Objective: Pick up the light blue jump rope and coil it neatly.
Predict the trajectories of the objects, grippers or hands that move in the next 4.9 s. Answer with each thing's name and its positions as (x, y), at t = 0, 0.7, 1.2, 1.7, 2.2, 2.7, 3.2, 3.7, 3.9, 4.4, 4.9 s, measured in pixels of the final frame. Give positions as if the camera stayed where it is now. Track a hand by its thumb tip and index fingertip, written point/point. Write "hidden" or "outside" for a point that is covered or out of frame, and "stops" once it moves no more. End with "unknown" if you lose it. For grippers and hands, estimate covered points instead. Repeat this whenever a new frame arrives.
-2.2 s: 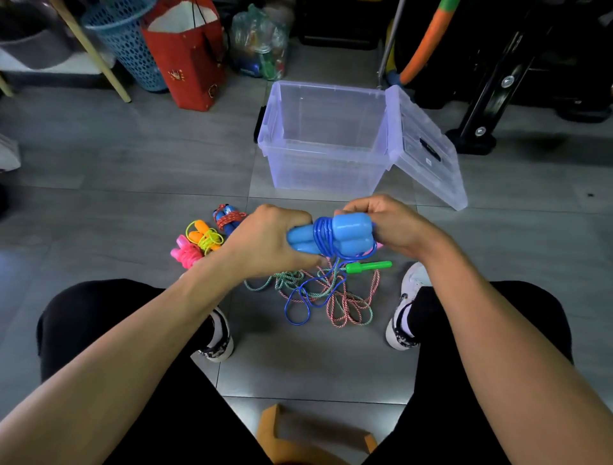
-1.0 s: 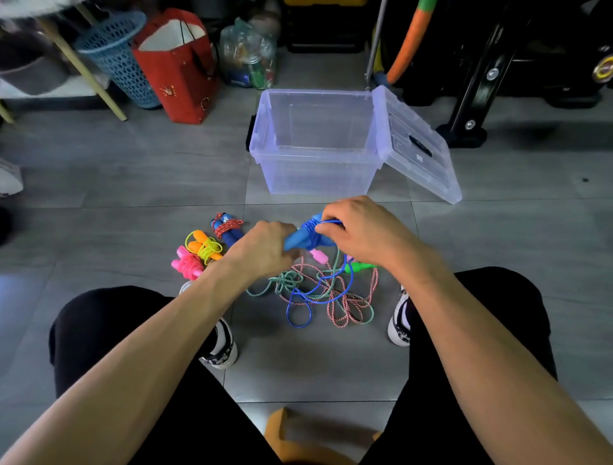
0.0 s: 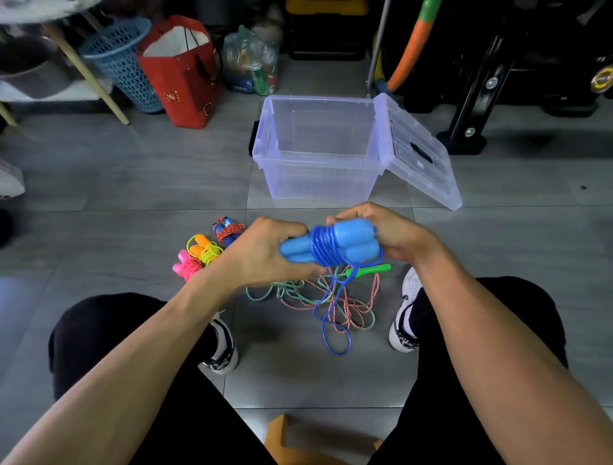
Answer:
light blue jump rope: (329, 244) (320, 242) (337, 268) (300, 214) (325, 255) (311, 207) (316, 243) (300, 198) (288, 203) (297, 219) (331, 245)
left hand: (319, 266)/(301, 257) (305, 253)/(293, 248) (319, 274)/(307, 266) (291, 228)/(279, 230) (306, 260)/(306, 251) (306, 223)/(300, 227) (301, 248)/(295, 242) (293, 216)/(294, 222) (279, 217)/(273, 225) (287, 229)/(279, 239) (309, 250)/(308, 237)
right hand: (325, 234)/(333, 242) (325, 223)/(329, 232) (322, 235)/(333, 242) (313, 249)/(333, 263) (333, 222)/(333, 228) (324, 224)/(316, 235) (334, 213)/(344, 224) (332, 219)/(328, 236) (323, 239)/(335, 250) (340, 228)/(340, 238) (354, 209)/(348, 217)

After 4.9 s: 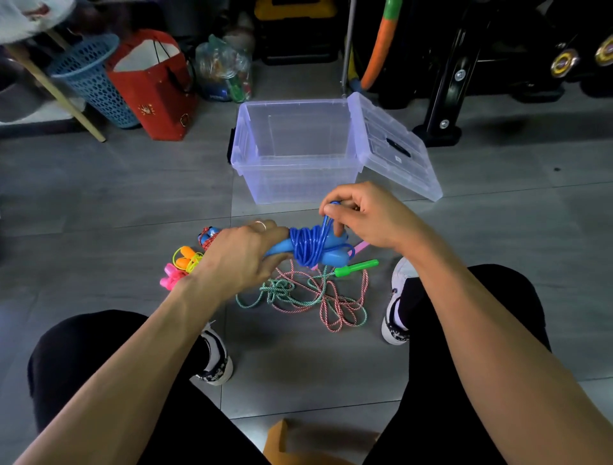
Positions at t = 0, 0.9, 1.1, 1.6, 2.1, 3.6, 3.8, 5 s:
light blue jump rope: (308, 245) (298, 218) (301, 219) (293, 218) (289, 213) (308, 208) (308, 213) (321, 229)
left hand: (288, 252)/(286, 239) (289, 234)/(280, 239) (292, 233)/(283, 235) (286, 232)/(276, 236) (281, 227)/(267, 230) (302, 235)/(306, 192) (306, 232)/(303, 202) (306, 236)/(310, 217)
right hand: (327, 208)/(322, 217) (348, 169)/(341, 178) (343, 175)/(337, 178) (327, 194)/(321, 184) (330, 187)/(311, 209) (336, 171)/(325, 190) (327, 180)/(323, 203) (331, 181)/(325, 207)

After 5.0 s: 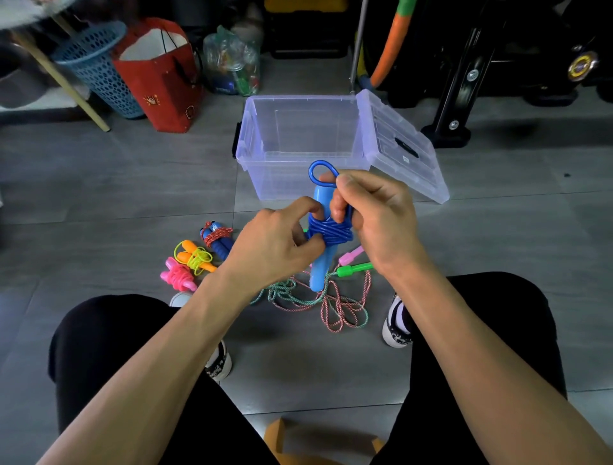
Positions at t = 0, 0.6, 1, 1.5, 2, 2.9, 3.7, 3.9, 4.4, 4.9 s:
light blue jump rope: (329, 230) (324, 230) (318, 219) (312, 214) (312, 223) (314, 229) (309, 234) (304, 233) (301, 229) (312, 229)
left hand: (313, 236)/(318, 217) (311, 230)/(304, 224) (300, 219)/(300, 212) (299, 216)/(296, 210) (305, 232)/(297, 225) (306, 233)/(300, 224) (290, 226)/(294, 218) (280, 226)/(283, 220) (277, 220)/(283, 213) (298, 230)/(299, 221)
right hand: (341, 181)/(334, 208) (327, 198)/(324, 194) (326, 214)/(316, 204) (314, 211)/(319, 210) (327, 209)/(318, 213) (324, 212)/(315, 211) (320, 212)/(309, 199) (319, 213)/(302, 208) (311, 212)/(301, 202) (321, 202)/(310, 191)

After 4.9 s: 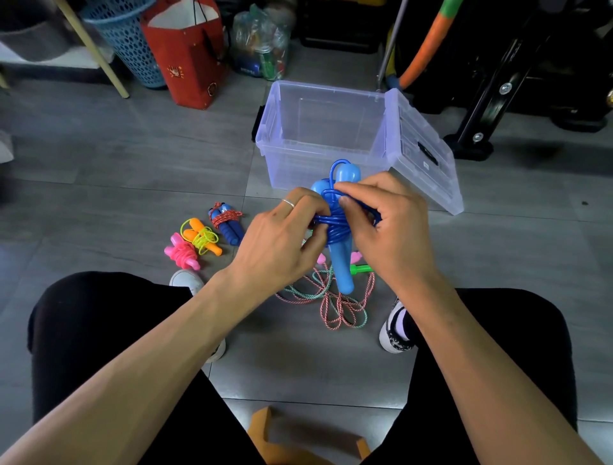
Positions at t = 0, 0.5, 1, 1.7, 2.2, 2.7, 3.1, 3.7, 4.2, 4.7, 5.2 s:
light blue jump rope: (335, 222) (331, 226) (347, 216) (331, 239) (338, 238) (332, 240) (326, 240) (319, 235) (330, 255) (319, 226) (316, 221)
left hand: (321, 221)/(323, 212) (307, 218)/(315, 213) (326, 229)/(330, 216) (319, 230)/(315, 230) (322, 235)/(316, 235) (325, 231)/(319, 227) (316, 230)/(309, 226) (317, 218)/(312, 213) (321, 232)/(322, 229) (317, 213)/(321, 204) (313, 209)/(328, 204)
right hand: (349, 195)/(338, 183) (346, 218)/(331, 204) (361, 204)/(363, 196) (334, 200)/(346, 216) (351, 194)/(338, 178) (344, 222)/(335, 222) (344, 225)/(329, 221) (339, 223)/(338, 226) (342, 239)/(338, 235) (337, 214)/(335, 215) (339, 224)/(331, 217)

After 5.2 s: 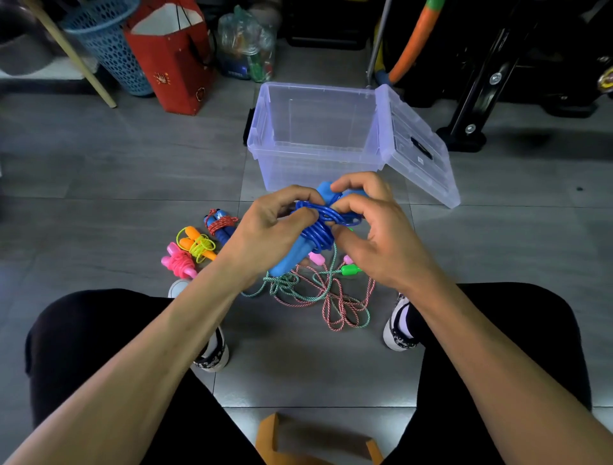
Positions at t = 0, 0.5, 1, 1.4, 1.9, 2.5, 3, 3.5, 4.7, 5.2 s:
light blue jump rope: (313, 226) (315, 222) (309, 230) (304, 199) (308, 209) (304, 200) (313, 222) (297, 208) (313, 201) (305, 217)
left hand: (310, 213)/(325, 208) (305, 205)/(321, 203) (304, 210)/(316, 210) (290, 188)/(297, 184) (311, 191)/(294, 194) (297, 185)/(286, 193) (318, 204)/(305, 188) (287, 175)/(285, 194) (314, 232)/(311, 199) (295, 235)/(301, 210)
right hand: (337, 228)/(328, 222) (340, 206)/(338, 183) (336, 202)/(324, 201) (343, 196)/(335, 191) (324, 210)/(331, 213) (329, 212)/(324, 223) (319, 223)/(334, 239) (315, 220)/(340, 244) (327, 194)/(330, 192) (326, 183)/(323, 177)

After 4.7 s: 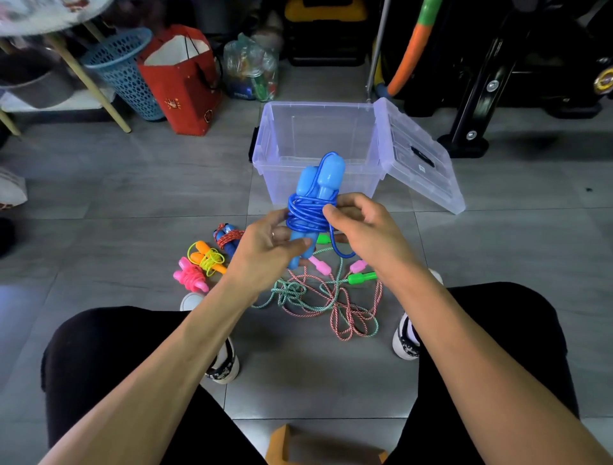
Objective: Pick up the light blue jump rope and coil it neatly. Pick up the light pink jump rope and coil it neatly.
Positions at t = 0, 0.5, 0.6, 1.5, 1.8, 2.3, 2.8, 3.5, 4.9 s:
light blue jump rope: (310, 212) (304, 228) (303, 230) (279, 213) (286, 224) (241, 272) (179, 280) (168, 294) (168, 294)
left hand: (313, 241)/(310, 211) (295, 245)/(301, 222) (295, 245)/(302, 222) (274, 233)/(272, 237) (277, 243)/(276, 241) (235, 285)/(240, 285) (180, 283)/(184, 285) (194, 289)/(195, 292) (334, 257)/(333, 247)
right hand: (324, 205)/(327, 203) (323, 195)/(319, 189) (322, 201)/(316, 196) (293, 226)/(298, 225) (299, 241)/(301, 240) (276, 249)/(281, 246) (228, 258)/(232, 259) (225, 277)/(223, 276) (383, 264)/(379, 262)

